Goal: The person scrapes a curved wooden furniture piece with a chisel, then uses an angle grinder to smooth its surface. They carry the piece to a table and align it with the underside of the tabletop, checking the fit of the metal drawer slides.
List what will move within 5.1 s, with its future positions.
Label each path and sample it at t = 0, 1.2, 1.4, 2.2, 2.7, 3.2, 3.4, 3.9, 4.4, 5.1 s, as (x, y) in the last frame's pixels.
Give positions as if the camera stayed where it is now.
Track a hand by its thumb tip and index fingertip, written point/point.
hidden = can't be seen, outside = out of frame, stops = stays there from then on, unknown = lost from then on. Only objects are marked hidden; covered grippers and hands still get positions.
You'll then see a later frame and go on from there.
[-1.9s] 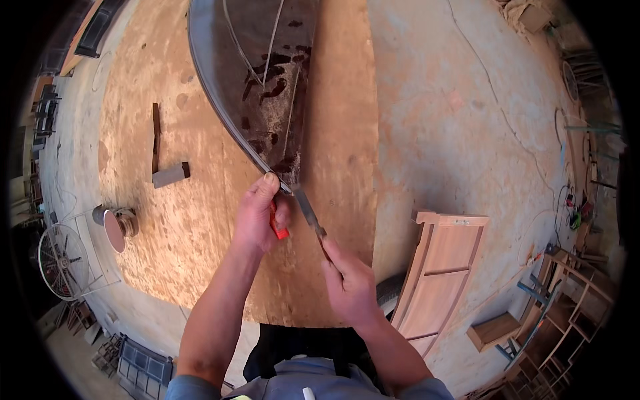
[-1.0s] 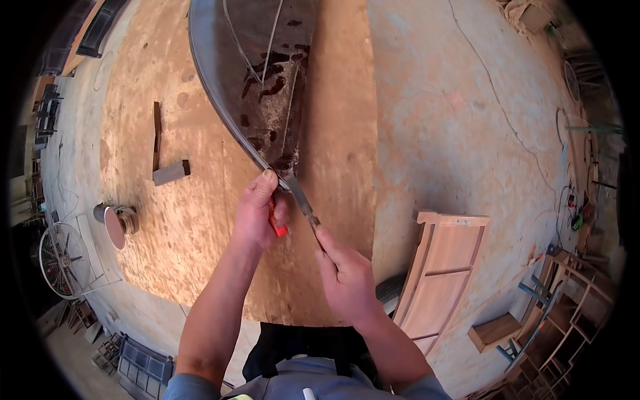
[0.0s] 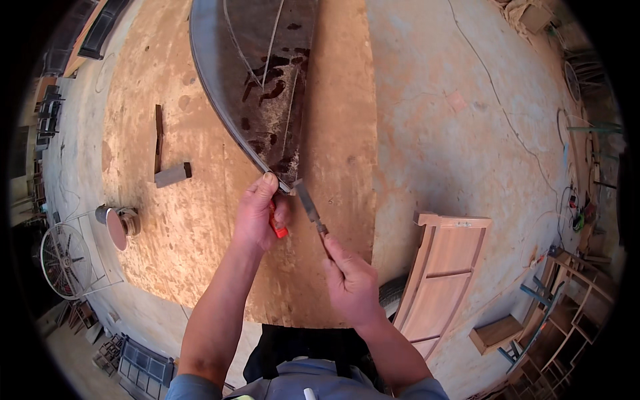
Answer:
curved dark wooden panel: (258, 70) (261, 53) (261, 54) (262, 53) (263, 52) (261, 51) (262, 48) (263, 43) (265, 10) (264, 7)
offset chisel with wooden handle: (322, 229) (307, 229) (306, 214) (307, 211) (307, 213) (316, 185) (316, 206) (313, 210) (329, 126) (345, 126)
small red glue bottle: (278, 226) (267, 219) (268, 219) (270, 219) (270, 220) (269, 220) (270, 219) (265, 210) (240, 203) (280, 266)
left hand: (270, 172)/(280, 188) (266, 164)/(271, 180) (267, 163)/(270, 183) (266, 164)/(270, 179) (267, 164)/(271, 180) (264, 163)/(269, 180) (264, 164)/(268, 183) (254, 159)/(265, 180) (249, 139)/(249, 152) (300, 154)/(298, 161)
right hand: (325, 259)/(329, 232) (310, 254)/(311, 227) (310, 243)/(312, 216) (314, 239)/(314, 214) (309, 237)/(310, 211) (317, 213)/(318, 188) (322, 233)/(315, 213) (323, 232)/(311, 223) (305, 142)/(302, 139) (320, 135)/(330, 142)

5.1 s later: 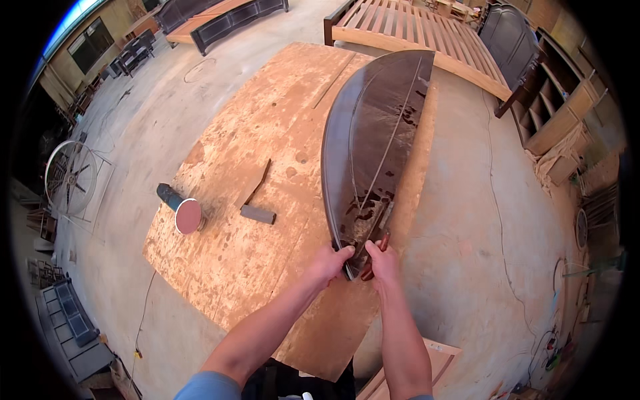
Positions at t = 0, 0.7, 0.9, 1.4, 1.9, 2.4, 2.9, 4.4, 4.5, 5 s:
curved dark wooden panel: (372, 145) (378, 159) (376, 161) (356, 142) (351, 146) (337, 173) (317, 177) (288, 217) (291, 220) (290, 225)
offset chisel with wooden handle: (384, 243) (417, 299) (424, 289) (449, 242) (435, 243) (430, 231) (383, 259) (272, 367) (271, 362) (268, 351)
small red glue bottle: (319, 306) (345, 364) (352, 362) (366, 355) (365, 363) (342, 381) (292, 348) (240, 310) stops
left hand: (352, 249)/(346, 252) (372, 320)/(375, 329) (372, 314)/(381, 331) (367, 297)/(398, 301) (371, 313)/(394, 319) (346, 319)/(368, 323) (295, 312)/(309, 323) (268, 289)/(262, 298) stops
right hand: (367, 242)/(370, 249) (401, 307)/(405, 315) (405, 299)/(414, 303) (418, 258)/(424, 263) (421, 245)/(389, 245) (410, 237)/(389, 235) (362, 264)/(352, 264) (271, 386)/(280, 371) (267, 383)/(275, 368) (264, 370)/(269, 357)

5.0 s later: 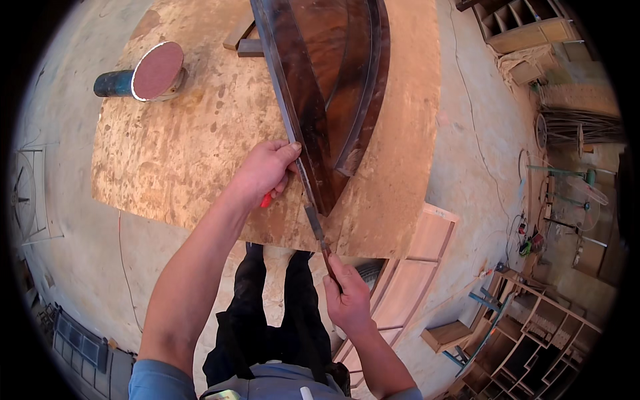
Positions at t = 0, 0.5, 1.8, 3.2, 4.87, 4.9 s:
offset chisel with wooden handle: (324, 247) (326, 247) (322, 239) (317, 230) (319, 235) (316, 226)
right hand: (327, 279)/(331, 254) (328, 276)/(331, 252) (321, 267)/(326, 242) (320, 265)/(324, 240) stops

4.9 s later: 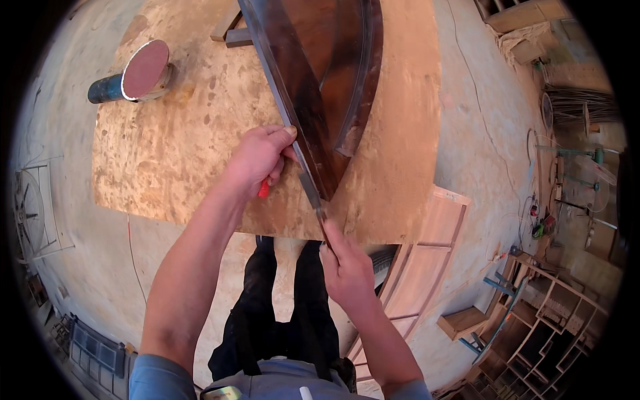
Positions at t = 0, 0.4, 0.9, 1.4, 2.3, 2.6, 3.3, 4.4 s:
offset chisel with wooden handle: (320, 215) (325, 221) (313, 201) (326, 229) (320, 207) (317, 231) (316, 203) (323, 216)
right hand: (327, 252)/(330, 225) (329, 257)/(332, 230) (318, 244)/(320, 215) (327, 261)/(331, 232) (319, 240)/(323, 209) (320, 264)/(324, 235) (321, 243)/(326, 211) (324, 248)/(329, 219)

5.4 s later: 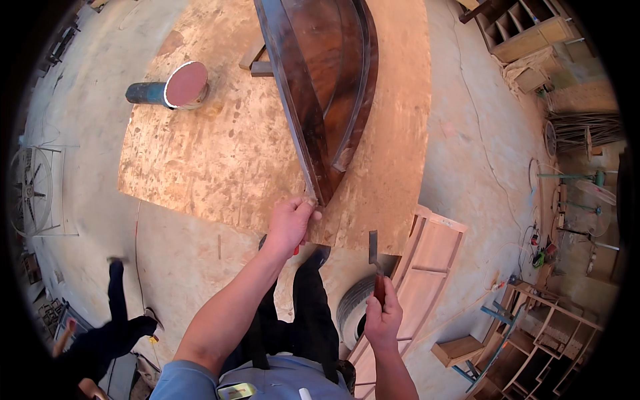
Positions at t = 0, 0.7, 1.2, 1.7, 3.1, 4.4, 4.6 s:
curved dark wooden panel: (323, 60) (321, 54) (322, 65) (322, 63) (318, 65) (329, 15) (339, 6)
offset chisel with wooden handle: (379, 273) (387, 259) (335, 252) (322, 228) (403, 144) (421, 75) (437, 76)
small red glue bottle: (296, 249) (300, 248) (275, 233) (277, 206) hidden hidden hidden
left hand: (310, 200)/(316, 212) (306, 202)/(312, 206) (295, 184)/(302, 188) (301, 158)/(305, 170) (316, 199)/(324, 208) (329, 143)/(331, 165) (350, 129)/(348, 160)
right hand: (372, 298)/(383, 276) (382, 293)/(392, 265) (338, 284)/(342, 260) (325, 258)/(328, 235) (377, 156)/(372, 156) (386, 79)/(377, 92) (409, 72)/(387, 85)

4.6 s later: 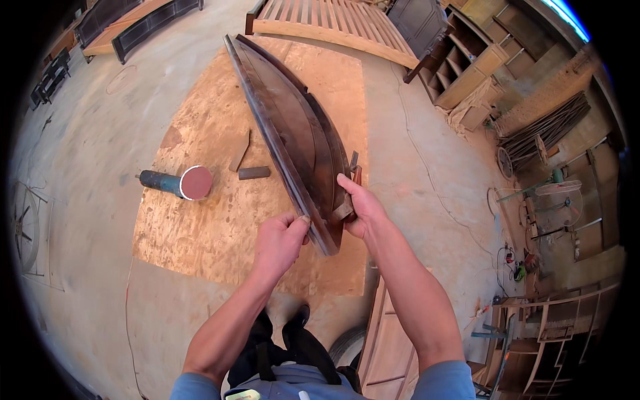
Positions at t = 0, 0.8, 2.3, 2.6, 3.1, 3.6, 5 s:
curved dark wooden panel: (295, 135) (323, 127) (373, 110) (377, 129) (365, 136) (352, 151) (335, 239)
offset chisel with wooden handle: (357, 172) (369, 169) (431, 204) (412, 225) (392, 246) (377, 264) (340, 337)
left hand: (305, 218)/(306, 234) (360, 177)/(351, 200) (440, 187)/(429, 171) (428, 210)/(418, 193) (406, 232)/(398, 216) (389, 257)/(381, 238) (359, 324)/(355, 314)
right hand: (339, 175)/(327, 184) (377, 171)/(356, 183) (424, 195)/(414, 180) (404, 215)/(400, 199) (385, 232)/(382, 219) (370, 251)/(366, 239) (335, 326)/(332, 317)

